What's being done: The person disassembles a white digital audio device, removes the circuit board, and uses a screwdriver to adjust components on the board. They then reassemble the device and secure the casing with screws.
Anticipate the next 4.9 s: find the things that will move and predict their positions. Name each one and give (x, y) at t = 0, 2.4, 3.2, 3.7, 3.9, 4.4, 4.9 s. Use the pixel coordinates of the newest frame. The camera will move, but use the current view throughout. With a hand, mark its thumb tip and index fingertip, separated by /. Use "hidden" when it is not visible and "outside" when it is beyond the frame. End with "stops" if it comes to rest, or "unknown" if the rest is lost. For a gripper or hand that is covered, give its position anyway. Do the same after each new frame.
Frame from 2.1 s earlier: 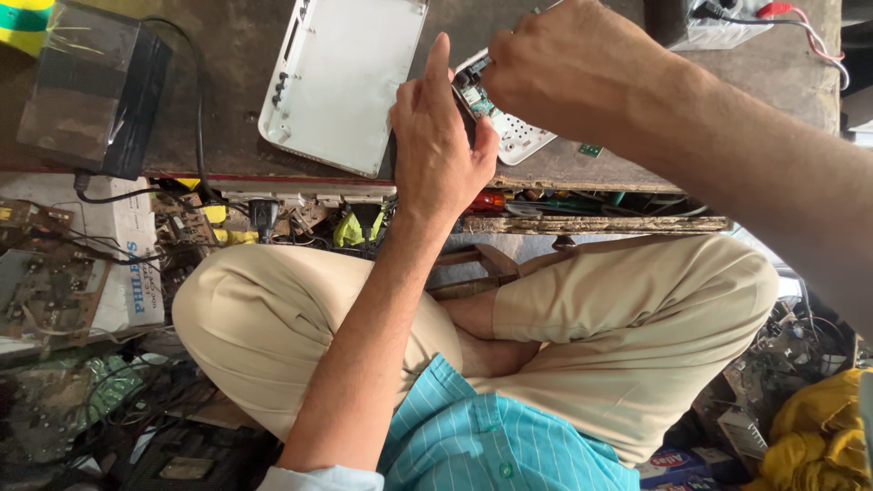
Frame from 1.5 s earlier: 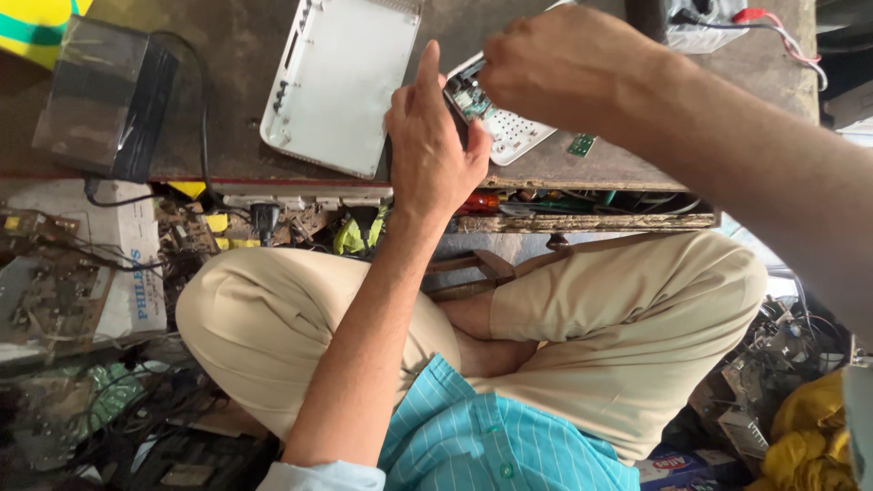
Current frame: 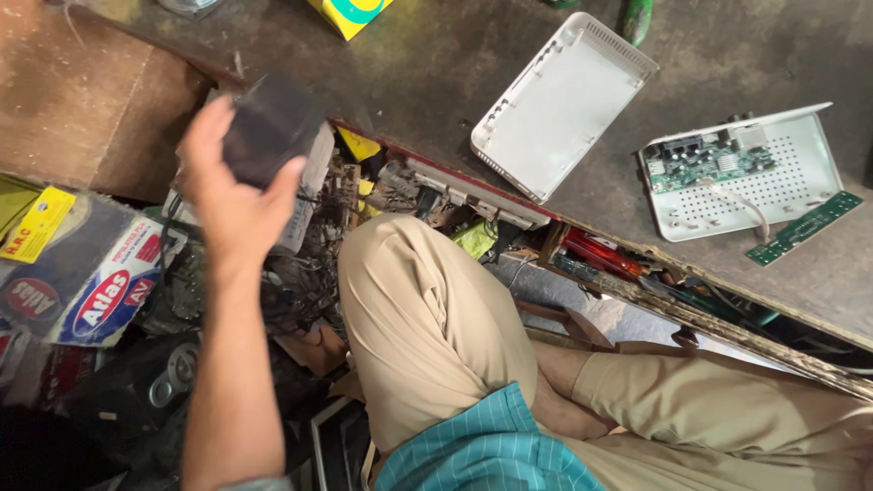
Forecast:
narrow red and green display board: (805, 228) (805, 228) (805, 228) (805, 228) (805, 228) (832, 241) (855, 244)
small yellow-handled screwdriver: hidden outside (750, 213) (821, 208) outside outside outside
black taped box with cord: (273, 130) (374, 56) stops
left hand: (298, 164)/(224, 112) (612, 15)/(611, 30) (674, 166)/(684, 153) (672, 165)/(682, 155) (669, 159)/(682, 149) (705, 143)/(714, 133) (715, 161)/(728, 151)
right hand: (719, 291)/(712, 292) outside (748, 226)/(768, 212) (819, 213)/(842, 191) outside outside outside

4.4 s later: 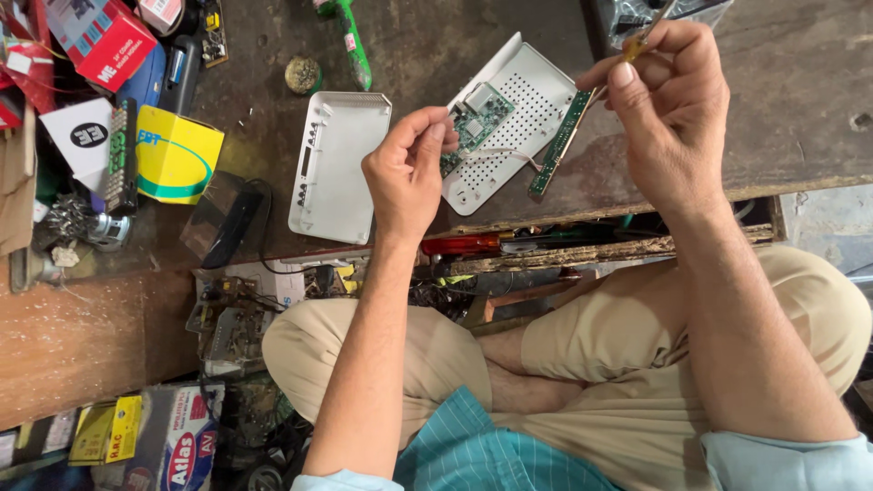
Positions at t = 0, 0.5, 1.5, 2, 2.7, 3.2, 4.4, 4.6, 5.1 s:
white perforated device base with green circuit board: (505, 125) (505, 125) (505, 125) (505, 125) (482, 130) (478, 131) (486, 129) (485, 129) (484, 136)
narrow red and green display board: (561, 142) (572, 136) (583, 134) (580, 137) (534, 149) (523, 162) stops
small yellow-handled screwdriver: (630, 52) (640, 44) (641, 41) (652, 40) (564, 66) (506, 94) (498, 104) (473, 116) hidden
left hand: (440, 127)/(443, 113) (466, 128)/(465, 116) (483, 129)/(489, 116) (477, 118)/(473, 84) (488, 201)/(398, 124) (488, 199)/(406, 124) (493, 195)/(438, 132) stops
right hand: (622, 69)/(638, 53) (631, 63)/(649, 41) (631, 67)/(647, 50) (641, 67)/(655, 42) (576, 81)/(564, 71) (509, 102)/(504, 92) (505, 94)/(499, 100) (487, 106)/(473, 110) (475, 103)/(478, 101)

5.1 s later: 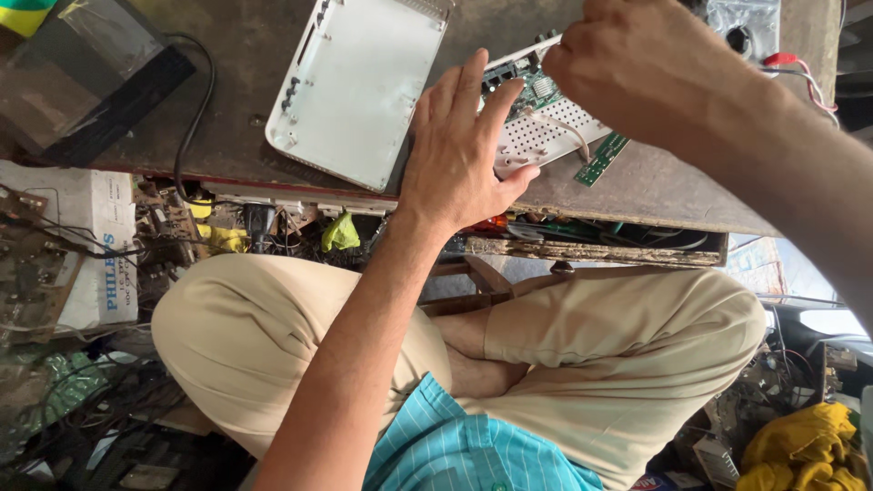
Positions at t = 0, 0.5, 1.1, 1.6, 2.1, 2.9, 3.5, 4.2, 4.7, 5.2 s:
white perforated device base with green circuit board: (543, 109) (551, 107) (551, 111) (554, 108) (550, 109) (544, 115) (545, 112) (525, 124) (523, 126) (519, 142)
left hand: (530, 173)/(514, 80) (530, 172)/(515, 80) (535, 172)/(519, 76) (532, 173)/(517, 76) (534, 174)/(516, 77) (531, 174)/(516, 79) (530, 171)/(506, 53) (532, 167)/(502, 48) (533, 168)/(502, 47) (534, 170)/(497, 41)
right hand: (590, 74)/(600, 74) (591, 78)/(601, 66) (592, 79)/(595, 73) (602, 82)/(595, 79) (594, 84)/(594, 83) (598, 81)/(602, 86) (578, 86)/(594, 82) (557, 101)/(546, 95) (564, 95)/(552, 88) (553, 104)/(553, 100)

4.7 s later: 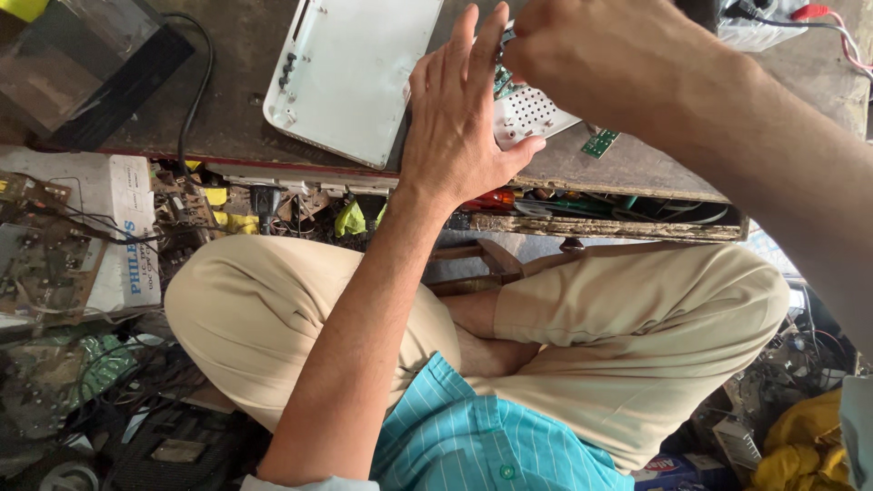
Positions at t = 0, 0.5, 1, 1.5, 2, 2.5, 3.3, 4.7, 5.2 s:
white perforated device base with green circuit board: (527, 98) (523, 115) (557, 79) (577, 69) (560, 75) (544, 72) (543, 69) (583, 63) (583, 63)
narrow red and green display board: (602, 142) (602, 142) (602, 142) (602, 142) (602, 142) (602, 142) (602, 142) (579, 74) (572, 78)
left hand: (538, 143)/(495, 12) (539, 144)/(489, 6) (536, 144)/(489, 7) (522, 128)/(490, 19) (504, 88)/(488, 24) (498, 78)/(488, 9) (499, 77)/(493, 13) (528, 106)/(522, 89) (527, 108)/(521, 95)
right hand: (565, 60)/(552, 54) (555, 72)/(555, 68) (575, 33)/(593, 16) (673, 103)/(685, 117) (667, 101)/(676, 109) (660, 96)/(668, 102) (663, 97)/(675, 99) (541, 201)/(542, 175) (537, 199)/(541, 174)

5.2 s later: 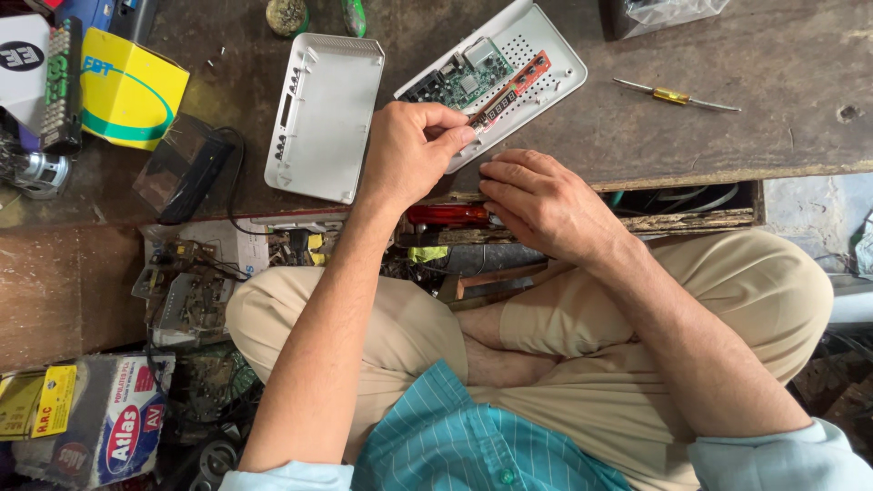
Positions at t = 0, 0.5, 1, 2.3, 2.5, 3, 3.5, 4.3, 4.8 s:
narrow red and green display board: (509, 93) (503, 88) (503, 87) (502, 53) (518, 94) (491, 94) (502, 78) (517, 108) (519, 94)
left hand: (471, 130)/(469, 121) (466, 126)/(466, 119) (466, 126)/(465, 115) (451, 110)/(454, 104) (462, 120)/(464, 111) (475, 103)/(449, 53) (482, 117)/(479, 102) (475, 112)/(483, 102) (471, 126)/(476, 112)
right hand: (494, 207)/(485, 186) (494, 206)/(485, 185) (492, 206)/(485, 185) (550, 123)/(555, 91) (565, 109)/(567, 79) (504, 171)/(501, 153) (494, 191)/(496, 175) (482, 224)/(477, 198) (480, 221)/(480, 200)

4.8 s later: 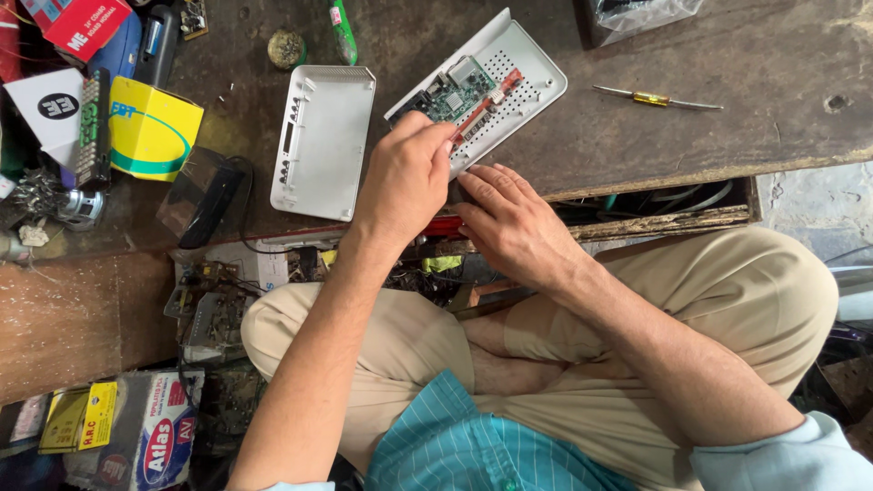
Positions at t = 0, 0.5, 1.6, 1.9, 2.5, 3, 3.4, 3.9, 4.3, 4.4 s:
narrow red and green display board: (486, 108) (499, 117) (499, 119) (499, 120) (501, 122) (506, 121) (505, 120) (502, 119) (489, 119) (489, 119)
left hand: (448, 141)/(452, 127) (463, 142)/(468, 130) (463, 143)/(469, 133) (463, 143)/(471, 133) (461, 143)/(472, 133) (465, 139)/(477, 133) (465, 141)/(477, 134) (468, 149)/(473, 140) (446, 154)/(438, 129) (423, 182)/(401, 150)
right hand: (467, 230)/(463, 210) (464, 230)/(463, 212) (464, 234)/(462, 212) (465, 234)/(463, 212) (465, 234)/(462, 213) (464, 248)/(474, 233) (466, 247)/(478, 234) (477, 266)/(476, 238) (533, 160)/(538, 145) (561, 112)/(567, 80)

